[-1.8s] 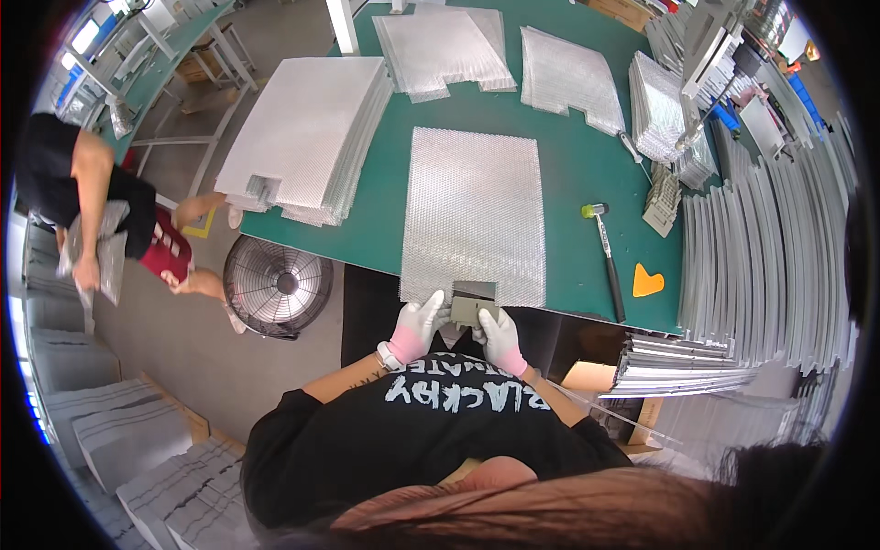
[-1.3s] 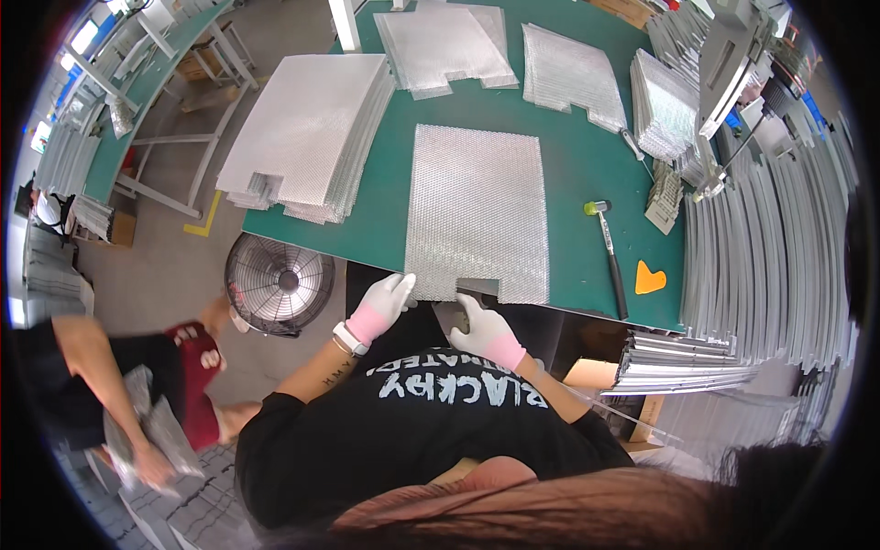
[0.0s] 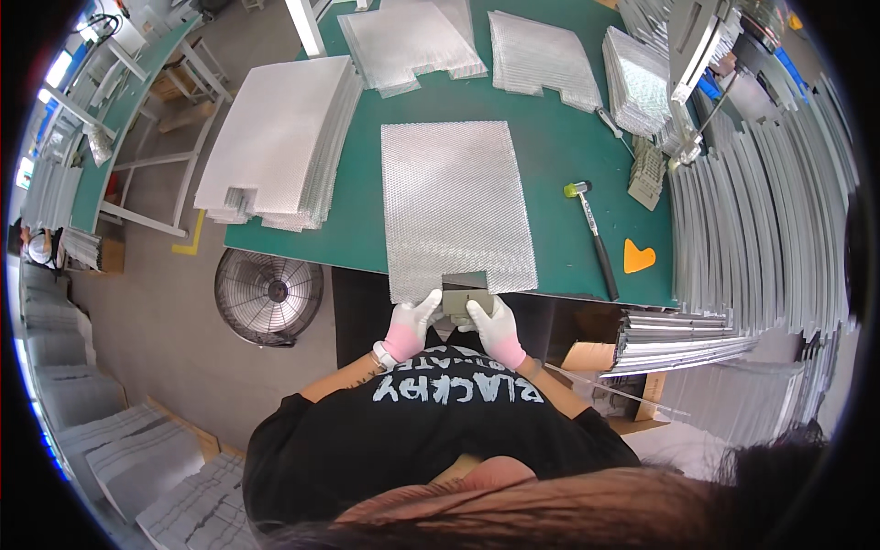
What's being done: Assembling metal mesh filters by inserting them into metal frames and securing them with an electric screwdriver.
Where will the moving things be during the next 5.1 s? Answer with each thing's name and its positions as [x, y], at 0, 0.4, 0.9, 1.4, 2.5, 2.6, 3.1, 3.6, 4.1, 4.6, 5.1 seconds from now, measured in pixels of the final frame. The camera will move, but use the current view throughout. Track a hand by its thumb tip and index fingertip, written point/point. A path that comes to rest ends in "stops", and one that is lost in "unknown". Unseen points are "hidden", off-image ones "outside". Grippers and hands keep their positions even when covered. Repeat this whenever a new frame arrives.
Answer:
notched metal mesh sheet: [457, 206] [453, 207] [453, 206] [453, 205] [464, 236] [464, 239] [463, 241] [463, 241] [476, 173] stops
gray-green plastic latch: [465, 302] [461, 305] [460, 305] [459, 301] [510, 322] [510, 320] [513, 319] [505, 320] [493, 277] [480, 232] [480, 232]
left hand: [437, 297]/[448, 300] [450, 300]/[456, 311] [443, 297]/[454, 306] [436, 333]/[442, 329] unknown
right hand: [472, 301]/[466, 297] [488, 291]/[480, 297] [488, 289]/[478, 298] [471, 303]/[460, 304] [514, 300]/[505, 300] [519, 299]/[508, 300] [511, 299]/[503, 298] [511, 293]/[503, 290] [580, 374]/[583, 378] [551, 374]/[550, 370] [592, 378]/[589, 374]

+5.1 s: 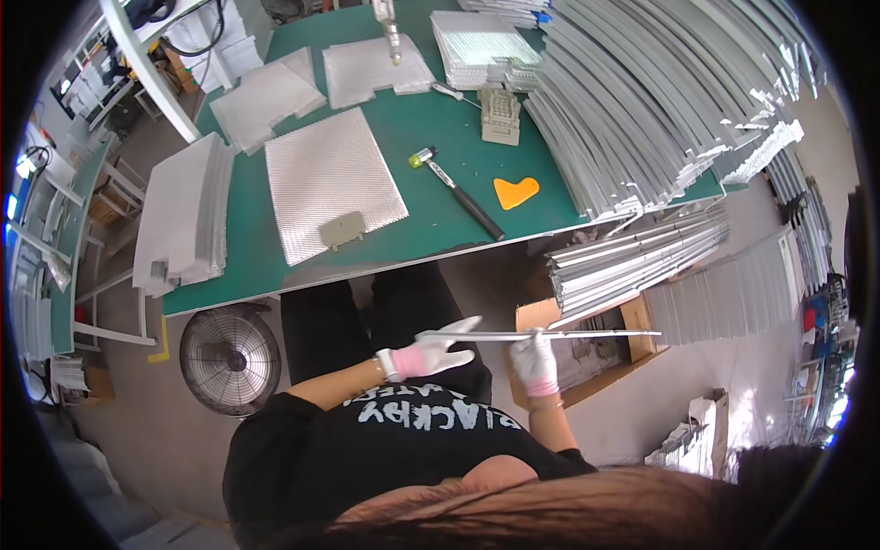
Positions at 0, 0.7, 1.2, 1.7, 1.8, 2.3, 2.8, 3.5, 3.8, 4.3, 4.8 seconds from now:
notched metal mesh sheet: [331, 183] [331, 183] [331, 183] [342, 202] [343, 207] [331, 169] [334, 168] [339, 168] stops
gray-green plastic latch: [341, 228] [341, 228] [341, 228] [333, 261] [333, 267] [329, 220] [330, 216] [335, 215] [335, 214] [342, 215] [349, 217]
foldable aluminum frame strip: [543, 334] [373, 466] [410, 353] [419, 334] [417, 335] [413, 348] [420, 354] [421, 352] [422, 356] [425, 354] [445, 336]
left hand: [466, 354]/[477, 325] [267, 305]/[300, 336] [297, 304]/[280, 282] [377, 267]/[397, 264] [378, 269]/[398, 264] [382, 198]/[394, 195] [399, 204]/[401, 203] [403, 206]/[403, 206] [388, 198]/[398, 201] [403, 202]/[409, 206] [328, 252]/[339, 240]
right hand: [539, 333]/[534, 331] [688, 272]/[667, 297] [440, 132]/[430, 142] [392, 223]/[390, 226] [400, 245]/[400, 230] [413, 261]/[412, 234] [412, 273]/[414, 242] [412, 275]/[416, 243] [413, 275]/[423, 242] [417, 264]/[424, 233] [401, 201]/[407, 202]

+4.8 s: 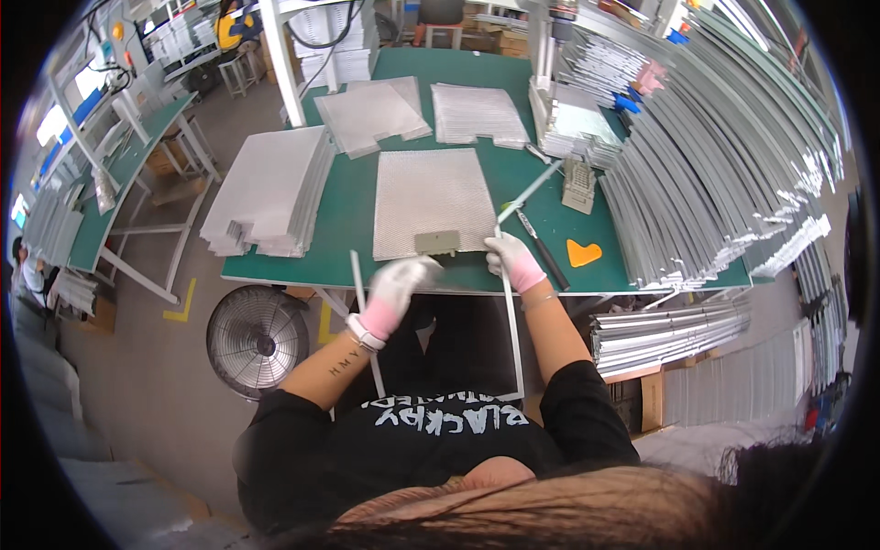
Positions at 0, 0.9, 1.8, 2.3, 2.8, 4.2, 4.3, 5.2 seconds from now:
notched metal mesh sheet: [433, 202] [452, 146] [363, 48] [453, 26] [436, 157] [430, 282] [431, 285] [438, 316]
gray-green plastic latch: [437, 242] [461, 244] [375, 196] [444, 147] [428, 233] [421, 244] [421, 246] hidden
foldable aluminum frame strip: [517, 357] [520, 338] [480, 276] [490, 239] [494, 254] [491, 247] [492, 251] [499, 267]
left hand: [417, 267]/[427, 259] [386, 250]/[386, 224] [272, 212]/[276, 197] [376, 153]/[373, 146] [375, 235]/[372, 220] [376, 310]/[402, 284] [378, 303]/[401, 279] [451, 273]/[463, 271]
right hand: [486, 239]/[491, 241] [527, 246]/[527, 238] [476, 194]/[467, 173] [518, 151]/[533, 176] [485, 237]/[483, 227] [542, 338]/[544, 321] [540, 346]/[542, 330] [537, 360]/[537, 347]

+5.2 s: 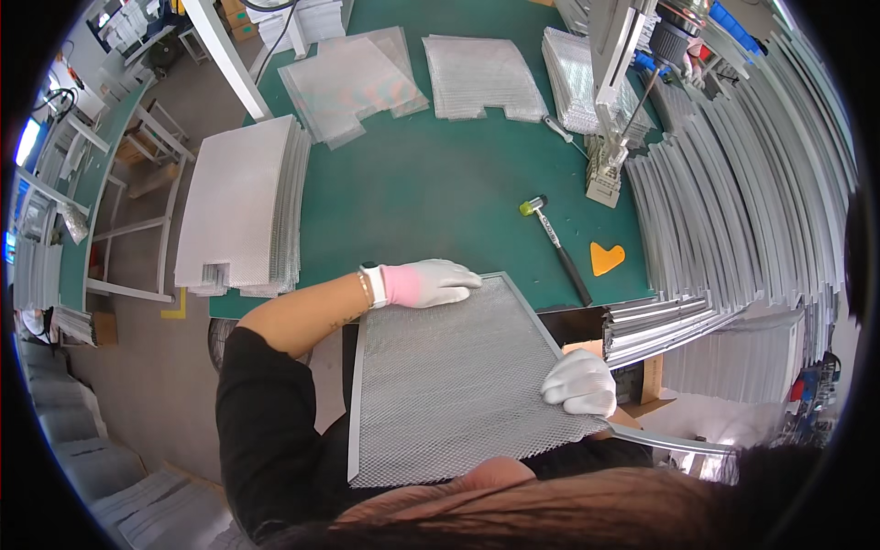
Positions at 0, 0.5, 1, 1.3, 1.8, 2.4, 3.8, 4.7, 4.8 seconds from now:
notched metal mesh sheet: [461, 378] [456, 263] [460, 359] [455, 327] [461, 367] [457, 365] [451, 310] [452, 361] [451, 363]
foldable aluminum frame strip: [523, 300] [602, 249] [527, 294] [529, 287] [525, 293] [527, 293] [573, 297] [524, 293] [520, 291]
left hand: [466, 296]/[477, 283] [332, 280]/[331, 263] [374, 412]/[381, 409] [378, 335]/[398, 306] [393, 324]/[413, 299] [373, 300]/[376, 282] [374, 353]/[362, 339] [366, 284]/[374, 277] [374, 282]/[377, 278]
right hand: [560, 419]/[561, 408] [569, 250]/[559, 236] [571, 389]/[592, 369] [595, 331]/[584, 321] [573, 401]/[592, 377] [578, 392]/[583, 373] [591, 301]/[575, 288] [575, 411]/[567, 381] [573, 409]/[570, 380]

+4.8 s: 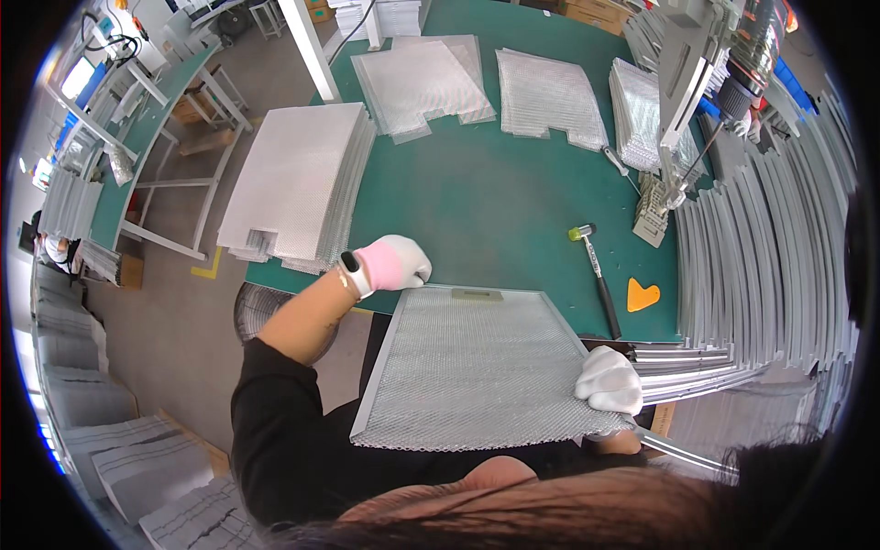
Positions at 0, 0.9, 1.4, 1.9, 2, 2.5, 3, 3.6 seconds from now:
notched metal mesh sheet: [478, 368] [492, 308] [506, 275] [503, 258] [506, 258] [492, 280] [479, 262] [478, 261]
gray-green plastic latch: [476, 294] [482, 290] [488, 287] [480, 302] [480, 305] [474, 318] [465, 315] [455, 315]
foldable aluminum frame strip: [558, 312] [610, 317] [624, 282] [592, 294] [589, 294] [499, 233] [469, 185] [464, 190]
left hand: [419, 278]/[422, 275] [397, 325]/[405, 302] [423, 273]/[419, 261] [419, 237]/[415, 222] [420, 235]/[415, 220] [431, 235]/[423, 220] [430, 192]/[369, 155] [385, 187]/[369, 162]
right hand: [586, 434]/[589, 406] [635, 322]/[615, 313] [619, 277]/[622, 260] [614, 249]/[658, 186] [618, 252]/[632, 194] [591, 255]/[544, 236] [567, 231]/[514, 192] [566, 236]/[508, 196]

